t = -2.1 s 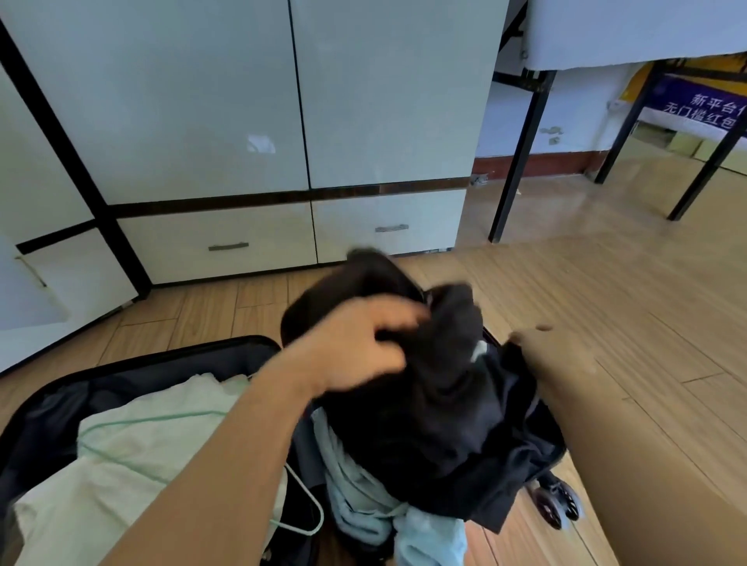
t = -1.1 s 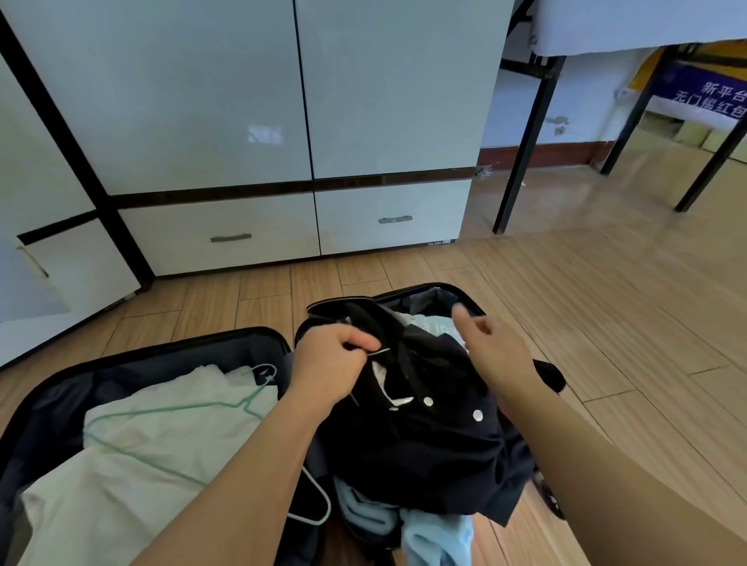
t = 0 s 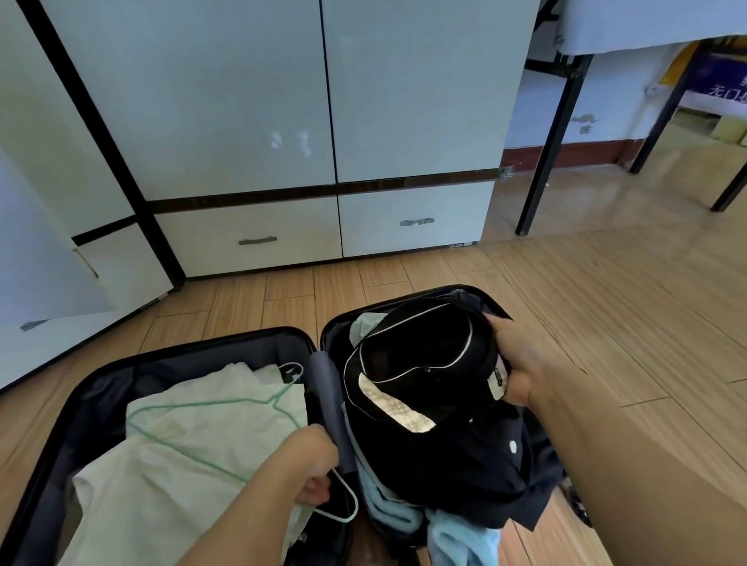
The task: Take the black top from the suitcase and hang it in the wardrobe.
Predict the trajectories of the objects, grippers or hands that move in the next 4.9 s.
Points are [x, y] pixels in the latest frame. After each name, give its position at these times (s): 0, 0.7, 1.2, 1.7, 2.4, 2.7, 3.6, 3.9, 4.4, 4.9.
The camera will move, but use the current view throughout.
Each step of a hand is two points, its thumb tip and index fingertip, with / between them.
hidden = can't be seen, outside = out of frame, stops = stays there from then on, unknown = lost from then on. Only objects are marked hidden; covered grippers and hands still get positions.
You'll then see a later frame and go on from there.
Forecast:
black polo shirt: [444, 420] [453, 408] [490, 359] [486, 55] hidden hidden hidden hidden hidden hidden
green wire hanger: [245, 434] [239, 270] [377, 179] outside hidden hidden hidden hidden hidden hidden
left hand: [329, 461]/[331, 460] [296, 295]/[264, 285] [416, 256]/[403, 271] outside unknown
right hand: [459, 305]/[438, 327] [430, 280]/[410, 283] [513, 141]/[490, 146] outside unknown

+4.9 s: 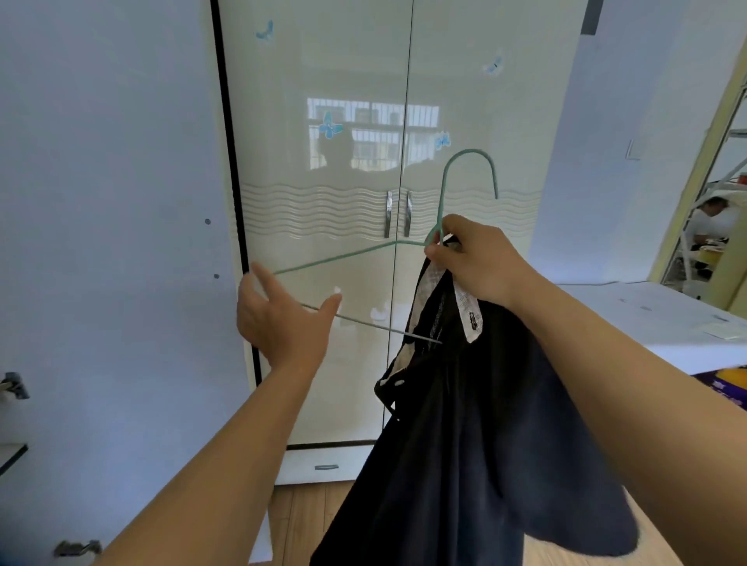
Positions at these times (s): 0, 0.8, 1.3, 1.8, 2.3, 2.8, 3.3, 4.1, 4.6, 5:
black polo shirt: [479, 432] [435, 422] [399, 429] [399, 445] [389, 411] [389, 428] [375, 429] [407, 423] [389, 419] [363, 420]
green wire hanger: [414, 268] [442, 258] [430, 264] [386, 304] [426, 251] [364, 262] [387, 293] [395, 271] [429, 250] [426, 247]
left hand: [337, 291]/[258, 260] [327, 302]/[335, 298] [306, 244]/[307, 255] [335, 253]/[314, 260] [355, 281]/[338, 282] [322, 275]/[316, 296] [345, 332]/[349, 310] [360, 284]/[358, 292] [395, 284]/[394, 261] [381, 284]/[381, 254]
right hand: [428, 243]/[434, 252] [454, 245]/[462, 282] [442, 250]/[461, 289] [369, 303]/[405, 319] [412, 238]/[446, 274] [415, 294]/[419, 271] [466, 315]/[431, 287] [455, 284]/[439, 276] [382, 262]/[375, 275] [379, 260]/[378, 264]

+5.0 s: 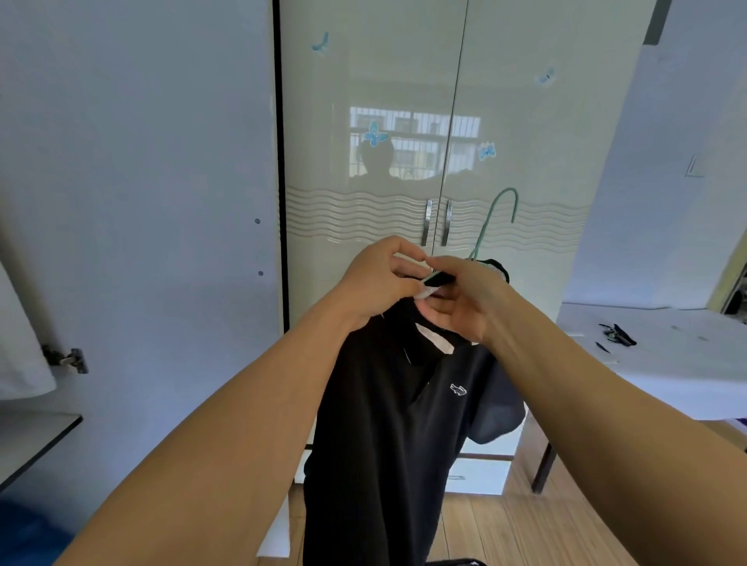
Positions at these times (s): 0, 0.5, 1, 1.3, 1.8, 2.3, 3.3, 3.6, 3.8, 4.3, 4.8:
black polo shirt: [397, 426] [425, 411] [426, 378] [390, 384] [326, 397] [314, 364] [368, 399] [391, 412] [379, 412] [308, 412] [187, 415]
green wire hanger: [472, 257] [506, 239] [474, 202] [445, 205] [385, 231] [400, 195] [496, 229] [488, 244] [424, 236] [340, 220] [181, 165]
left hand: [423, 291]/[426, 262] [388, 338]/[397, 330] [420, 372]/[428, 386] [350, 318]/[355, 303] [306, 281]/[297, 295] [300, 295]/[305, 304] [247, 316]/[251, 310] [130, 313]/[86, 317] [317, 266]/[289, 234] [242, 219]/[232, 204] [70, 164]/[60, 177]
right hand: [422, 268]/[422, 271] [475, 244]/[473, 247] [437, 217]/[440, 210] [416, 224]/[417, 216] [349, 254]/[350, 249] [354, 219]/[363, 210] [442, 233]/[453, 223] [428, 239]/[431, 233] [352, 240]/[352, 235] [370, 254]/[385, 237] [242, 208]/[277, 240]

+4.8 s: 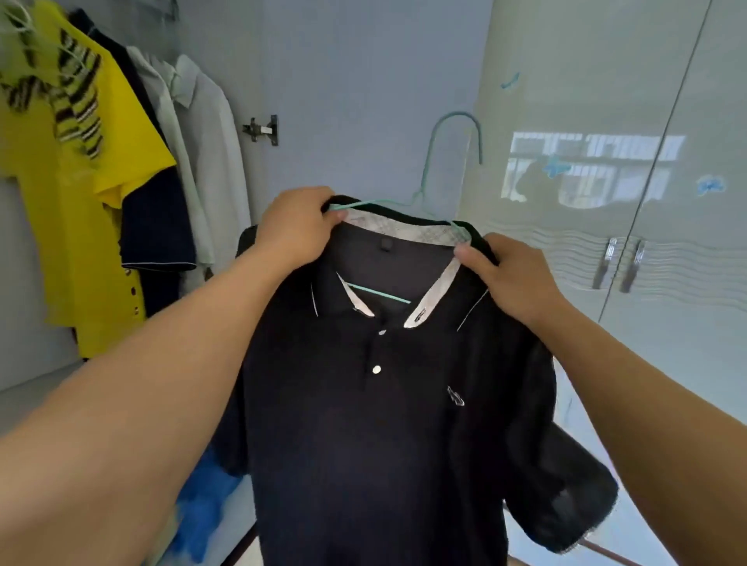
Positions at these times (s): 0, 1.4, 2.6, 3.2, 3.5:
black polo shirt: [385, 408] [136, 238] [106, 197] [65, 163] [71, 159]
green wire hanger: [414, 207] [74, 86] [48, 75] outside outside
left hand: [342, 204]/[332, 212] [42, 79]/[50, 94] outside outside outside
right hand: [456, 245]/[479, 275] [151, 92]/[174, 109] [142, 95]/[160, 110] outside/[24, 1] outside

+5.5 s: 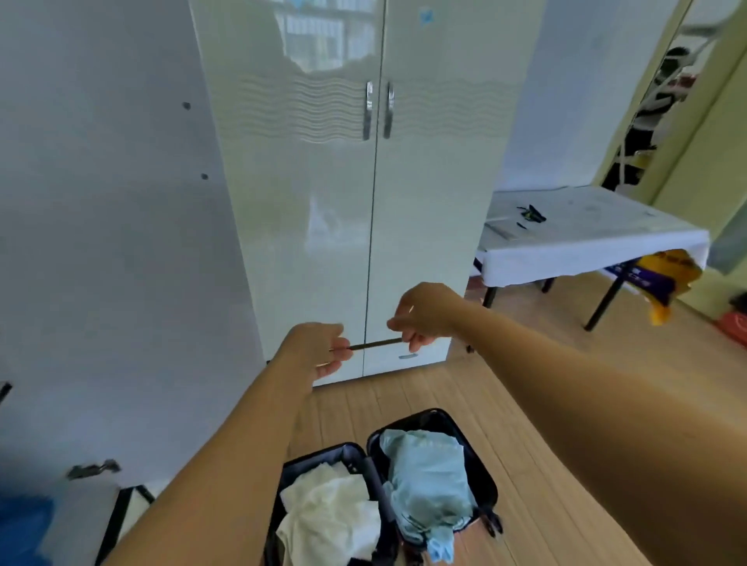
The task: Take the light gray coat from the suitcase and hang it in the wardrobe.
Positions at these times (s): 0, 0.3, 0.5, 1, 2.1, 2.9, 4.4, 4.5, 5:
light gray zip coat: [427, 478] [427, 478] [427, 478] [427, 478] [435, 490] [431, 478] [476, 215] [449, 236] [341, 252]
right hand: [392, 323]/[402, 331] [434, 394]/[440, 400] [453, 423]/[461, 432] [446, 483]/[454, 489] [447, 451]/[445, 457] [447, 471]/[448, 471] [474, 107]/[469, 104] [469, 68]/[456, 77] [451, 60]/[439, 80]

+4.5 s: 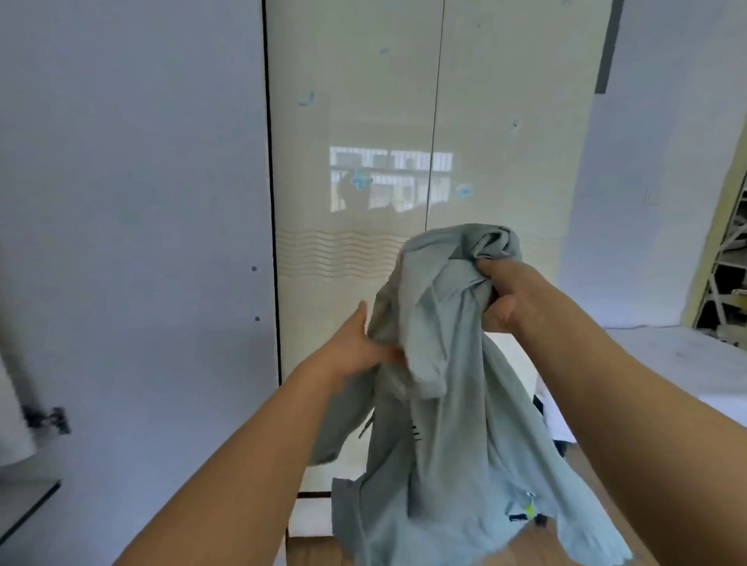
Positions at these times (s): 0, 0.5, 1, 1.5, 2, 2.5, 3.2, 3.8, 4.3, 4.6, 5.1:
light gray zip coat: [449, 408] [348, 410] [218, 455] [234, 431] [274, 420] [240, 462] outside outside [9, 470] outside outside
left hand: [425, 343]/[375, 300] [251, 331]/[265, 329] [258, 264]/[262, 270] [229, 327]/[177, 304] [257, 418]/[235, 381] [139, 308]/[135, 301] outside outside outside outside outside
right hand: [467, 260]/[452, 269] [456, 250]/[448, 262] [218, 356]/[222, 336] [287, 260]/[266, 278] [294, 224]/[253, 241] [300, 314]/[299, 313] outside outside outside outside outside

